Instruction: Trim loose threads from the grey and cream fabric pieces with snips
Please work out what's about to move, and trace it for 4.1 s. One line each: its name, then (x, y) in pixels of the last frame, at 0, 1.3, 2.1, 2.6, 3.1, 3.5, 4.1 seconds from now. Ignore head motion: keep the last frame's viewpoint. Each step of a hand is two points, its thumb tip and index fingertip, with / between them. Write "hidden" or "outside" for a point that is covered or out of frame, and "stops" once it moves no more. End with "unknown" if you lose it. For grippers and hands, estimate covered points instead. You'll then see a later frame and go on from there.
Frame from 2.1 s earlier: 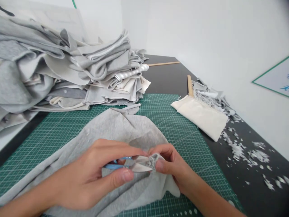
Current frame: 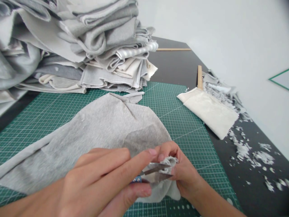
grey fabric piece: (102, 137) (99, 140) (99, 141) (99, 141) (98, 142) stops
left hand: (139, 181)/(156, 152) (138, 185)/(154, 156) (139, 183)/(154, 154) (139, 183)/(150, 161) (137, 182)/(151, 159) (138, 182)/(149, 162) (138, 181)/(148, 159)
right hand: (167, 174)/(163, 159) (167, 177)/(166, 161) (166, 178)/(165, 161) (165, 180)/(165, 163) (164, 182)/(164, 164) (163, 181)/(163, 164) (161, 179)/(162, 162)

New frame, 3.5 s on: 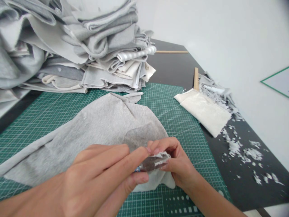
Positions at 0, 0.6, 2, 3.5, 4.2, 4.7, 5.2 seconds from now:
blue-handled thread snips: (144, 165) (144, 164) (143, 163) (123, 143) (136, 157) (131, 153) (130, 154)
grey fabric piece: (102, 136) (101, 136) (99, 136) (103, 121) (93, 154) (94, 149) (89, 156)
left hand: (137, 169)/(147, 153) (137, 169)/(146, 151) (137, 170)/(145, 152) (136, 157)/(143, 131) (151, 169)/(148, 165) (147, 162)/(144, 159) (145, 163)/(145, 160)
right hand: (158, 168)/(159, 155) (157, 167)/(158, 153) (157, 167)/(158, 154) (146, 163)/(145, 154) (161, 177)/(151, 162) (206, 173)/(203, 164) (245, 167)/(237, 164)

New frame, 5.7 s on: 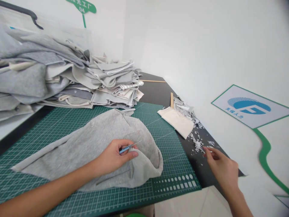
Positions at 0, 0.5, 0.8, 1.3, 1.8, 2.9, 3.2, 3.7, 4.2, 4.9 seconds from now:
blue-handled thread snips: (129, 147) (129, 148) (123, 148) (121, 150) (123, 156) (131, 153) (131, 152) (131, 153) (132, 152) (132, 151)
grey fabric piece: (97, 148) (96, 148) (92, 147) (98, 135) (108, 135) (108, 136) (109, 136) (110, 136) stops
left hand: (139, 152)/(137, 153) (139, 154)/(137, 155) (135, 155)/(137, 151) (123, 153)/(131, 134) (123, 161)/(127, 147) (127, 158)/(130, 146) (126, 156)/(131, 146) (126, 156)/(132, 144) unknown
right hand: (206, 149)/(206, 149) (138, 163)/(138, 156) (129, 159)/(126, 155) (138, 152)/(135, 147) (141, 148)/(137, 145) (142, 149)/(137, 145) (142, 150)/(138, 146) (142, 150)/(139, 146) stops

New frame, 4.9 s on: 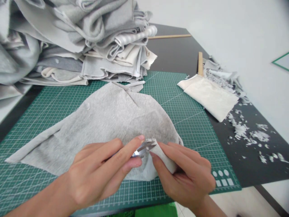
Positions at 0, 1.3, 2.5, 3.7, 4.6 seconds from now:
blue-handled thread snips: (140, 151) hidden (130, 164) (138, 187) (146, 196)
grey fabric piece: (104, 128) (95, 147) (95, 130) (95, 133) (96, 135)
right hand: (157, 150)/(154, 146) (165, 152)/(156, 148) (160, 168)/(163, 171) (165, 183)/(170, 181) (165, 190)/(170, 188)

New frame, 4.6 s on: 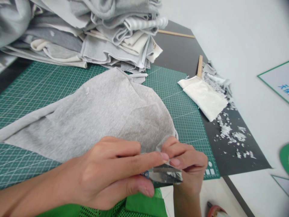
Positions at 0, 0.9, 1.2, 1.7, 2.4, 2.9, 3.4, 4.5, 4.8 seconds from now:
blue-handled thread snips: (151, 174) (154, 175) (155, 174) (159, 173) (184, 154) (152, 133) (144, 129) (136, 113) (134, 109)
grey fabric piece: (102, 118) (99, 119) (101, 120) (102, 121) (114, 123) (110, 116) (112, 119) (94, 126) (94, 126)
left hand: (153, 194)/(163, 156) (154, 193)/(161, 156) (154, 192)/(162, 157) (157, 191)/(165, 155) (183, 157)/(204, 148) (162, 141)/(159, 125) (155, 135)/(153, 126) (148, 113)/(149, 110) (145, 110)/(148, 108)
right hand: (168, 171)/(174, 168) (168, 172)/(176, 170) (168, 171)/(176, 169) (171, 171)/(179, 168) (182, 157)/(192, 152) (145, 144)/(142, 138) (199, 174)/(202, 169) (238, 149)/(237, 149) (249, 153)/(248, 138)

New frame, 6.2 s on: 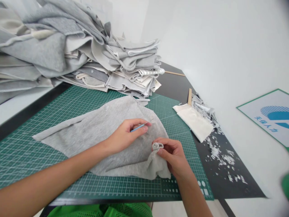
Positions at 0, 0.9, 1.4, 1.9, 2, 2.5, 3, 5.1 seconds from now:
blue-handled thread snips: (140, 127) (146, 141) (150, 152) (151, 153) (151, 154) (151, 154) (151, 156) (214, 142)
grey fabric piece: (109, 134) (112, 132) (120, 128) (122, 128) (123, 128) (122, 129) (121, 131) (119, 142)
left hand: (149, 128)/(153, 126) (157, 144)/(167, 143) (158, 159)/(169, 152) (160, 161)/(169, 156) (161, 162)/(169, 158) (161, 163)/(168, 159) (161, 164)/(169, 159) (227, 152)/(227, 138)
right hand: (155, 150)/(155, 147) (164, 158)/(166, 152) (168, 164)/(170, 156) (165, 164)/(170, 158) (166, 164)/(170, 158) (167, 165)/(171, 159) (170, 166)/(170, 161) (165, 164)/(164, 157)

